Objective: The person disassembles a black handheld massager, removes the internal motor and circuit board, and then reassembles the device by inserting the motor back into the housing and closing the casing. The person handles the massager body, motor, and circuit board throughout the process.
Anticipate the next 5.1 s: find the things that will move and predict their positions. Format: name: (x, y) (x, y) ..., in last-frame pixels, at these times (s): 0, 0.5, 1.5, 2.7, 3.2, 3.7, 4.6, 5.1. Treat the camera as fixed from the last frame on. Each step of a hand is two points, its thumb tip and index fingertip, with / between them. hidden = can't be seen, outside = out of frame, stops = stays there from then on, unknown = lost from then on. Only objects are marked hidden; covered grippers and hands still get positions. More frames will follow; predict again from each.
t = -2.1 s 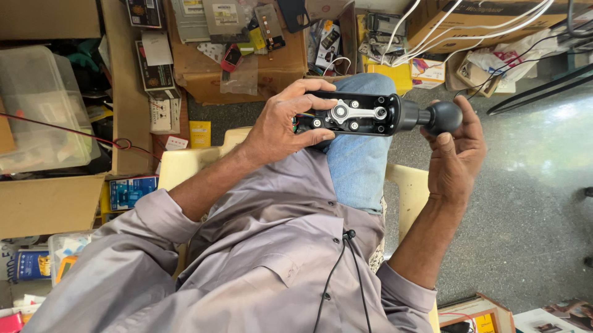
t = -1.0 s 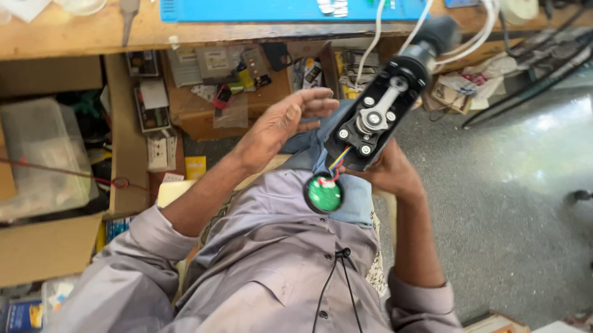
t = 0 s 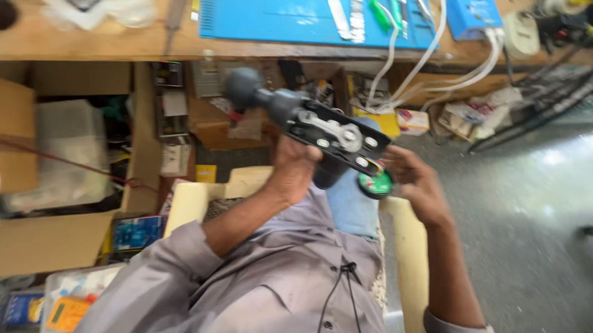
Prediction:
black massage gun with ball head: (320, 130) (297, 140) (350, 137) (348, 139) (350, 149) (335, 132) (312, 134) (287, 124)
round end cap with green circuit board: (375, 182) (374, 179) (389, 180) (389, 183) (386, 187) (400, 175) (383, 171) (341, 163)
left hand: (317, 153)/(316, 125) (298, 165)/(296, 139) (368, 158)/(347, 126) (364, 160)/(344, 130) (364, 174)/(344, 143) (339, 150)/(326, 124) (316, 151)/(307, 125) (281, 140)/(281, 109)
right hand: (385, 191)/(386, 147) (355, 201)/(374, 159) (385, 184)/(390, 162) (391, 179)/(389, 165) (385, 183)/(386, 170) (388, 194)/(406, 152) (370, 191)/(386, 154) (330, 8)/outside

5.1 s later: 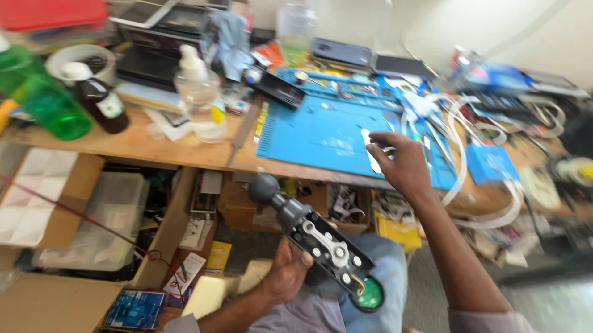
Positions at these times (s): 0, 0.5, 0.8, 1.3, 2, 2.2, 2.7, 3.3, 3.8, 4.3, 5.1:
black massage gun with ball head: (317, 240) (310, 233) (302, 227) (307, 237) (312, 244) (314, 243) (313, 237) (317, 239) (313, 244) (314, 243) (298, 246)
round end cap with green circuit board: (368, 293) (337, 276) (339, 269) (330, 295) (334, 310) (331, 307) (332, 298) (335, 295) (335, 309) (348, 306) (363, 291)
black curved casing cover: (279, 89) (278, 87) (312, 82) (384, 224) (364, 242) (363, 244) (333, 257) (317, 262) (315, 259) (324, 256) (307, 247)
left hand: (311, 258)/(313, 223) (299, 248)/(305, 216) (295, 240)/(299, 216) (302, 256)/(312, 219) (306, 262)/(317, 224) (308, 262)/(317, 225) (313, 258)/(317, 222) (321, 260)/(321, 225) (313, 252)/(320, 230) (309, 250)/(320, 235) (281, 231)/(300, 226)
right hand: (368, 148)/(370, 136) (287, 109)/(295, 76) (322, 120)/(344, 78) (398, 259)/(395, 222) (416, 266)/(396, 227) (417, 265)/(390, 228) (353, 290)/(358, 252) (341, 295)/(339, 256) (336, 311)/(352, 244) (341, 290)/(358, 253) (344, 311)/(375, 270)

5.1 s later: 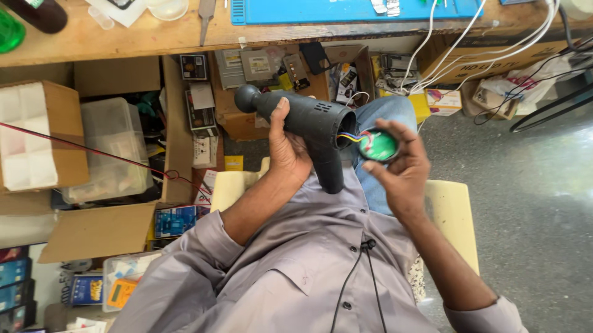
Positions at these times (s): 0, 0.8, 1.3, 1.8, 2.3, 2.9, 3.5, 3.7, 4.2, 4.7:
black massage gun with ball head: (304, 118) (307, 122) (307, 121) (309, 120) (314, 120) (310, 122) (315, 128) (318, 127) (320, 124) (345, 148)
round end cap with green circuit board: (377, 145) (372, 134) (364, 130) (357, 129) (357, 130) (350, 133) (343, 135) (355, 143) (359, 142) (352, 134)
black curved casing cover: (313, 111) (315, 115) (311, 113) (314, 114) (322, 115) (317, 116) (312, 118) (322, 120) (329, 121) (335, 110)
left hand: (283, 104)/(303, 100) (286, 107)/(298, 107) (282, 106)/(297, 106) (286, 106)/(302, 107) (296, 109)/(309, 108) (286, 105)/(304, 105) (284, 103)/(307, 106) (293, 102)/(311, 106) (298, 101)/(315, 104) (319, 94)/(354, 107)
right hand: (360, 166)/(387, 123) (355, 156)/(387, 111) (351, 153)/(374, 107) (350, 152)/(363, 110) (352, 154)/(361, 107) (564, 176)/outside (367, 170)/(388, 85) (334, 174)/(355, 113) (332, 161)/(362, 119) (343, 166)/(347, 110)

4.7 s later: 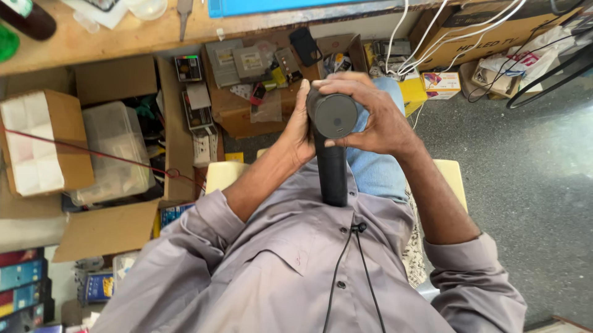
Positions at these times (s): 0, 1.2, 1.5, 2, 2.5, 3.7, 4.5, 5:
black massage gun with ball head: (330, 130) (372, 137) (372, 137) (366, 124) (371, 109) (366, 129) (349, 122) (363, 119)
round end cap with green circuit board: (335, 116) (398, 115) (397, 117) (398, 98) (392, 72) (396, 87) (385, 83) (371, 95)
black curved casing cover: (317, 93) (375, 117) (377, 119) (369, 97) hidden hidden hidden hidden
left hand: (302, 79)/(339, 90) (386, 133)/(367, 134) (388, 134)/(363, 134) (370, 115)/(379, 109) (362, 74)/(389, 108) (376, 94)/(384, 119) (365, 84)/(373, 117) (345, 72)/(358, 109)
right hand: (327, 146)/(324, 89) (401, 96)/(387, 105) (400, 97)/(387, 107) (399, 123)/(410, 70) (426, 61)/(393, 48) (412, 73)/(386, 76) (399, 77)/(376, 59) (379, 134)/(387, 96)

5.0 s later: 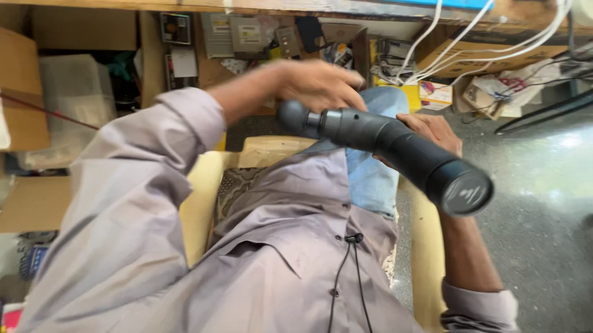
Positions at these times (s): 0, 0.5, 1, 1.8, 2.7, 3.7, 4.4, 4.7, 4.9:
black massage gun with ball head: (371, 132) (358, 101) (346, 72) (492, 128) (488, 111) (424, 89) (421, 95) stops
round end cap with green circuit board: (385, 110) (369, 119) (353, 128) (475, 161) (475, 149) (417, 133) (414, 138) stops
black curved casing cover: hidden hidden (329, 77) (495, 125) (493, 111) (427, 91) (422, 98) stops
left hand: (361, 79)/(366, 120) (355, 79)/(358, 67) (356, 39)/(361, 16) (525, 93)/(514, 104) (512, 78)/(497, 80) (442, 57)/(426, 42) (436, 64)/(418, 42) stops
right hand: (383, 150)/(401, 114) (351, 140)/(375, 121) (348, 132)/(369, 107) (465, 173)/(498, 144) (477, 157)/(515, 127) (418, 141)/(451, 102) (416, 145)/(448, 106) stops

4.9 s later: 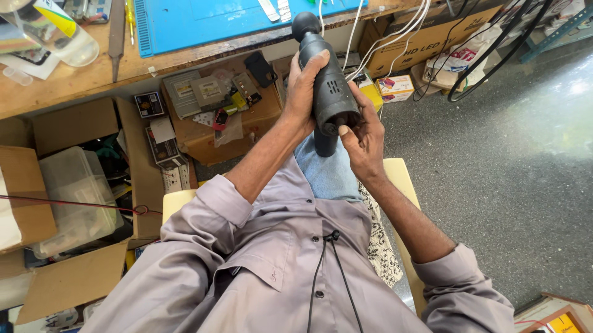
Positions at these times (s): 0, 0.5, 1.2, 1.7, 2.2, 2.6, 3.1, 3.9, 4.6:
black massage gun with ball head: (328, 83) (323, 83) (328, 94) (328, 95) (330, 97) (329, 96) (289, 101) (309, 124) (318, 123)
round end cap with green circuit board: (340, 121) (336, 122) (339, 138) (340, 136) (341, 140) (340, 138) (349, 137) (337, 152) (338, 156)
black curved casing cover: (331, 85) (326, 85) (331, 98) (331, 98) (333, 101) (332, 100) (308, 106) (319, 130) (326, 129)
left hand: (324, 56)/(316, 46) (320, 56)/(312, 44) (326, 69)/(330, 70) (327, 68)/(329, 71) (330, 71)/(330, 72) (327, 70)/(328, 72) (301, 99)/(277, 82) (319, 117)/(308, 104) (326, 112)/(316, 106)
right hand: (341, 127)/(353, 85) (335, 127)/(349, 86) (338, 142)/(356, 99) (339, 143)/(355, 98) (339, 144)/(357, 102) (338, 143)/(355, 99) (321, 158)/(348, 111) (323, 167)/(338, 145) (324, 166)/(339, 149)

